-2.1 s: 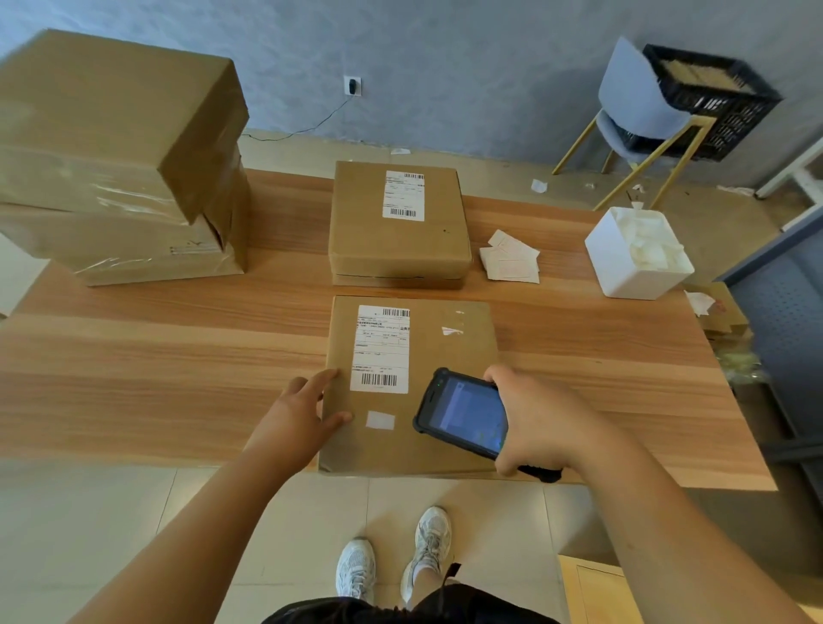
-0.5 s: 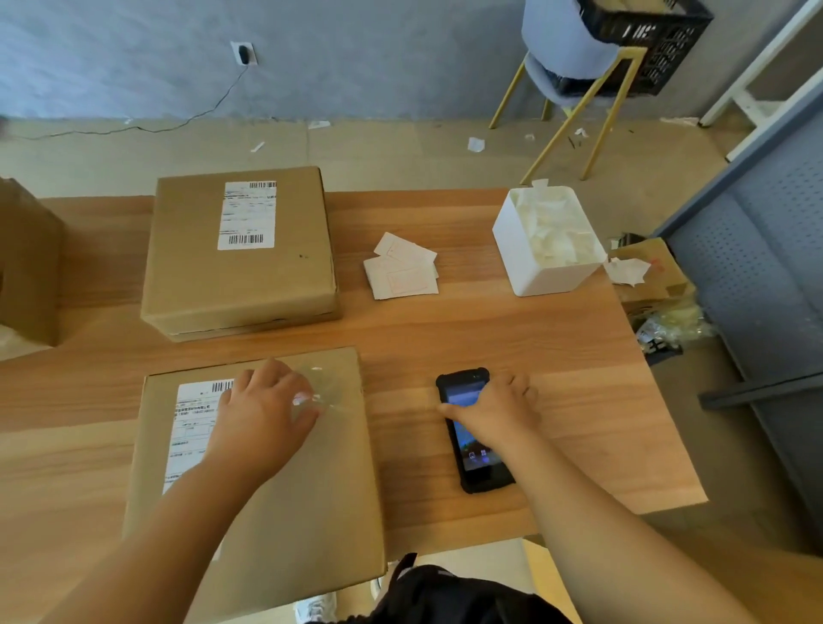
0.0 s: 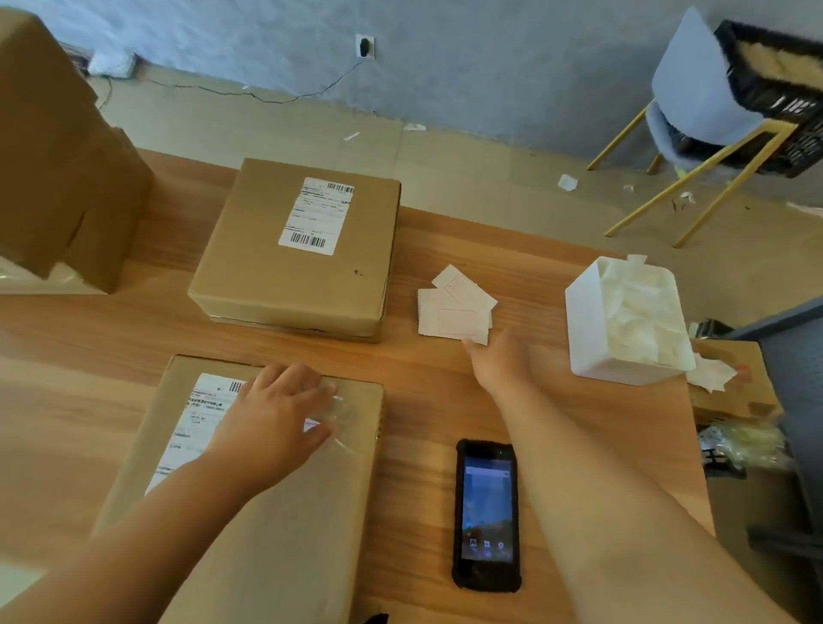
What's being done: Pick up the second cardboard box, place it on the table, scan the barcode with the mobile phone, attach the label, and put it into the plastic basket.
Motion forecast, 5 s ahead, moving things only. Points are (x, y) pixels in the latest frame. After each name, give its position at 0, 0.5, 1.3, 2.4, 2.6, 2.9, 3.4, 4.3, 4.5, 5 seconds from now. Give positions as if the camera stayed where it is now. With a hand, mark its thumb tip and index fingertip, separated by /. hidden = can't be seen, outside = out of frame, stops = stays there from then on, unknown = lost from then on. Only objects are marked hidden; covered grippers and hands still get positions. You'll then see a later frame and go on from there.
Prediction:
white sticker label with red stamp: (453, 315) (461, 325) (471, 338) (560, 340) (552, 346) (519, 356) (427, 385) (242, 529) (233, 533) (178, 501)
white sticker label with red stamp: hidden (432, 305) (444, 362) (479, 288) (465, 326) stops
left hand: (334, 434)/(334, 396) (338, 429)/(327, 400) (373, 400)/(360, 355) (457, 288)/(465, 288) (423, 309)/(443, 310) (468, 312)/(467, 309) (395, 394)/(398, 392) (173, 458)/(174, 479) (167, 463)/(161, 486) (162, 460)/(144, 486)
right hand: (465, 336)/(491, 340) (480, 341)/(482, 350) (492, 358)/(490, 347) (570, 361)/(577, 351) (564, 363)/(567, 353) (546, 356)/(541, 350) (453, 358)/(447, 360) (238, 456)/(225, 459) (231, 457)/(219, 463) (203, 460)/(200, 460)

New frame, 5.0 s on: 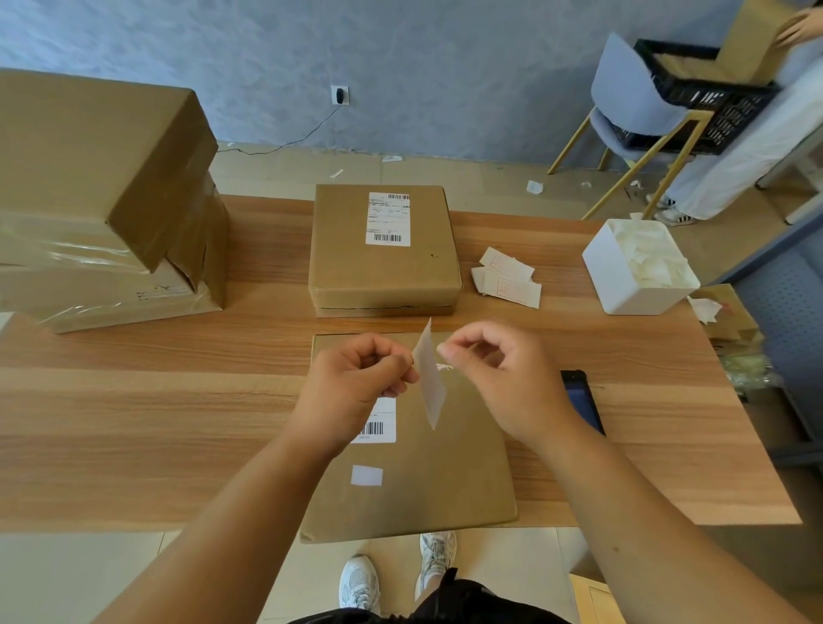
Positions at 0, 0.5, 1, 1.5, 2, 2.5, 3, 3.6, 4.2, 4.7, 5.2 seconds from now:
white sticker label with red stamp: (430, 374) (411, 387) (493, 365) (592, 359) (705, 327) (720, 325) (675, 313) (503, 399) (406, 440) (366, 480) (366, 476)
pale label backing paper: hidden (394, 394) (404, 362) (472, 348) (661, 242) (656, 267) hidden hidden hidden hidden hidden
left hand: (405, 356)/(412, 363) (398, 369)/(408, 378) (349, 364)/(354, 368) (465, 344)/(471, 333) (652, 254)/(655, 254) (643, 275)/(647, 273) (625, 304)/(621, 306) (468, 392)/(470, 385) (361, 440)/(364, 440) (320, 477)/(322, 472) (329, 477)/(325, 462)
right hand: (440, 345)/(441, 343) (426, 361)/(420, 366) (530, 374)/(522, 370) (616, 346)/(612, 353) (725, 316)/(729, 324) (743, 316)/(747, 323) (699, 323)/(696, 320) (538, 402)/(534, 385) (442, 441)/(444, 434) (393, 476)/(392, 466) (394, 466)/(389, 451)

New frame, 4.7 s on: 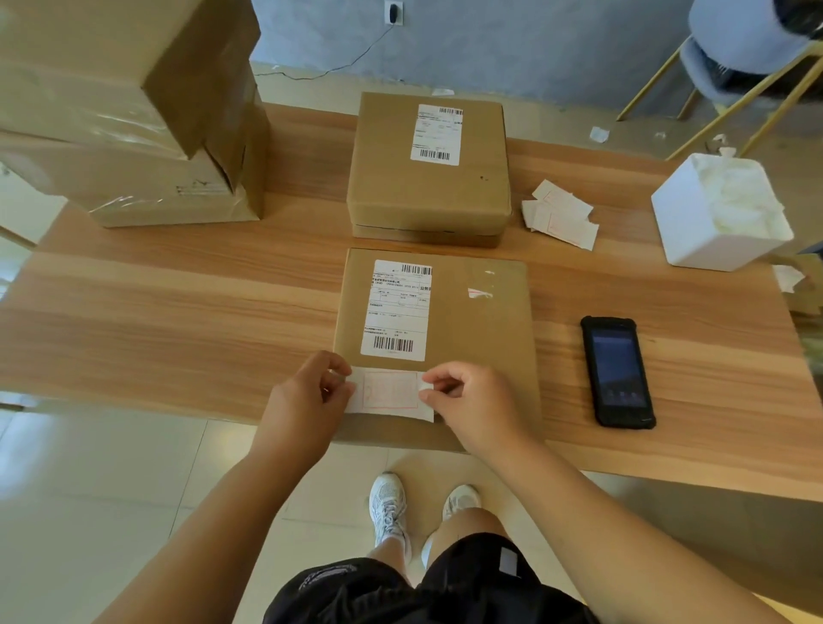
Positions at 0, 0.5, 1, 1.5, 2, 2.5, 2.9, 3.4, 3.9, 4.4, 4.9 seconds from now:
flat cardboard box with shipping label and torn sticker marks: (437, 345) (437, 345) (437, 345) (437, 345) (434, 361) (252, 301) outside outside outside outside outside
white sticker label with red stamp: (391, 392) (392, 391) (388, 391) (387, 394) (391, 408) (242, 393) outside outside outside outside outside
left hand: (346, 383)/(349, 376) (355, 384)/(353, 370) (349, 399)/(353, 363) (348, 297)/(335, 295) (349, 280)/(352, 294) (80, 321)/(71, 291) outside outside outside outside outside
right hand: (419, 392)/(419, 381) (421, 383)/(417, 369) (424, 412)/(426, 369) (500, 290)/(518, 279) (501, 258)/(513, 278) (302, 164)/(316, 145) outside outside outside outside outside

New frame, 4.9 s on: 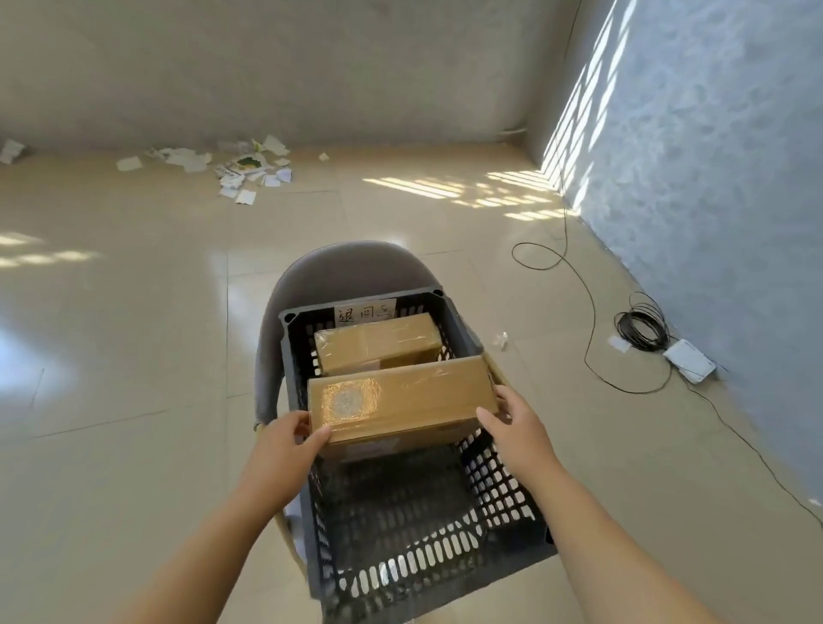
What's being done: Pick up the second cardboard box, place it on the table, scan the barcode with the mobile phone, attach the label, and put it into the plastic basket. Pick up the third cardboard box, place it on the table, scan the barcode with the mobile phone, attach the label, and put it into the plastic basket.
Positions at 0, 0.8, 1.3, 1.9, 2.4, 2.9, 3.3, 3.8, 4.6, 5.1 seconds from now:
flat cardboard box with shipping label and torn sticker marks: (403, 405) (385, 391) (391, 389) (391, 389) (391, 389) hidden hidden hidden hidden hidden
white sticker label with red stamp: (370, 449) (367, 423) (365, 428) (365, 428) (365, 428) hidden hidden hidden hidden hidden
left hand: (331, 423)/(320, 412) (345, 395)/(331, 384) (347, 405)/(337, 402) (386, 582)/(384, 555) outside unknown
right hand: (478, 404)/(483, 381) (440, 376)/(449, 356) (445, 385)/(454, 377) outside outside unknown

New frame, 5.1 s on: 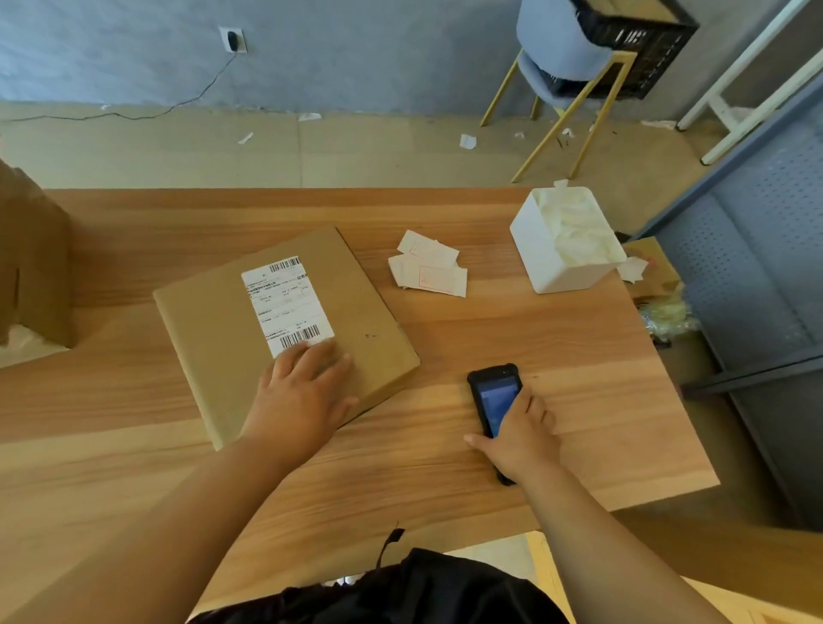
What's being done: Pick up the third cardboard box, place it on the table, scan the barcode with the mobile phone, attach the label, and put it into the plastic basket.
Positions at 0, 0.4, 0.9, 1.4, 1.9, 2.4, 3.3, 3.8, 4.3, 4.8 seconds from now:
cardboard box with shipping label and small dark spot: (288, 337) (304, 358) stops
black mobile phone: (502, 414) (490, 390) (409, 374) (407, 377) (497, 379) (496, 399) stops
white sticker label with red stamp: (436, 277) (436, 277) (436, 277) (436, 277) (436, 277) (436, 277) (438, 281) (458, 269) (467, 255) (526, 268)
white sticker label with red stamp: hidden hidden hidden hidden hidden hidden (402, 254) (428, 266) (427, 291) (451, 243)
left hand: (353, 399)/(349, 354) (339, 422)/(350, 384) (273, 401)/(232, 355) (273, 398)/(230, 352) (336, 394)/(332, 354) (351, 367)/(339, 343) (353, 320)/(336, 314) (354, 325)/(340, 294) (407, 277)/(407, 284) (428, 235)/(429, 237)
right hand: (461, 432)/(530, 385) (453, 401)/(504, 366) (426, 416)/(429, 354) (427, 417)/(423, 355) (477, 395)/(513, 367) (457, 375)/(510, 361) (457, 288)/(463, 297) (464, 286)/(461, 272) (476, 275)/(472, 258) (536, 289)/(538, 272)

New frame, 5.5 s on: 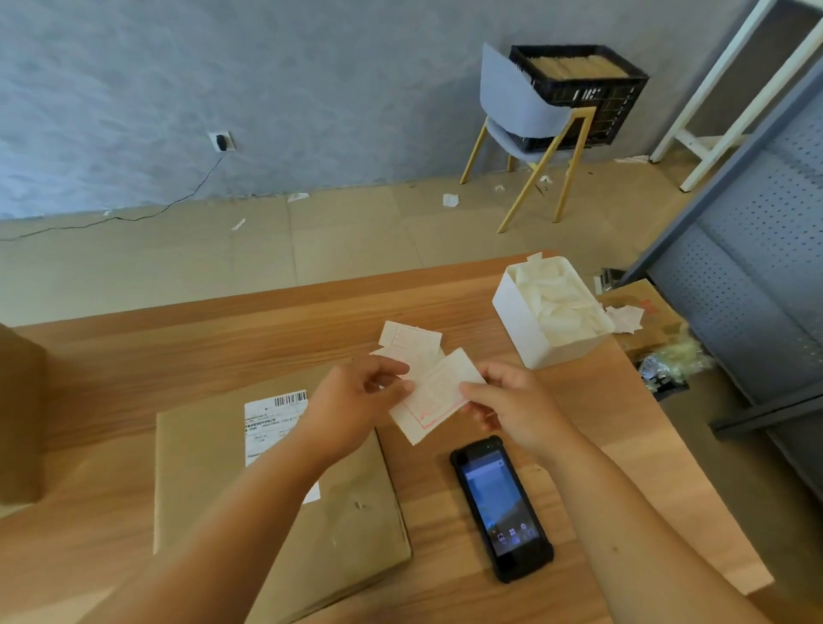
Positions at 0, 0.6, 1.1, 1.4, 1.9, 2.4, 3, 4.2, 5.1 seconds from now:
white sticker label with red stamp: (437, 395) (317, 536) (256, 597) (228, 606) outside (161, 525) (398, 444) (650, 374) (447, 482)
pale label backing paper: hidden hidden hidden hidden hidden (169, 537) (207, 481) (576, 318) hidden
left hand: (409, 378)/(411, 369) (266, 467)/(273, 483) (214, 523)/(214, 544) (206, 526)/(204, 548) (171, 517)/(175, 533) (144, 510)/(144, 524) (199, 472)/(188, 467) (561, 313)/(559, 308) (395, 474)/(398, 465)
right hand: (460, 387)/(449, 384) (315, 450)/(315, 451) (266, 491)/(264, 484) (249, 494)/(245, 487) (157, 545)/(149, 529) (248, 481)/(231, 494) (447, 424)/(437, 430) (635, 376)/(643, 387) (469, 466)/(460, 455)

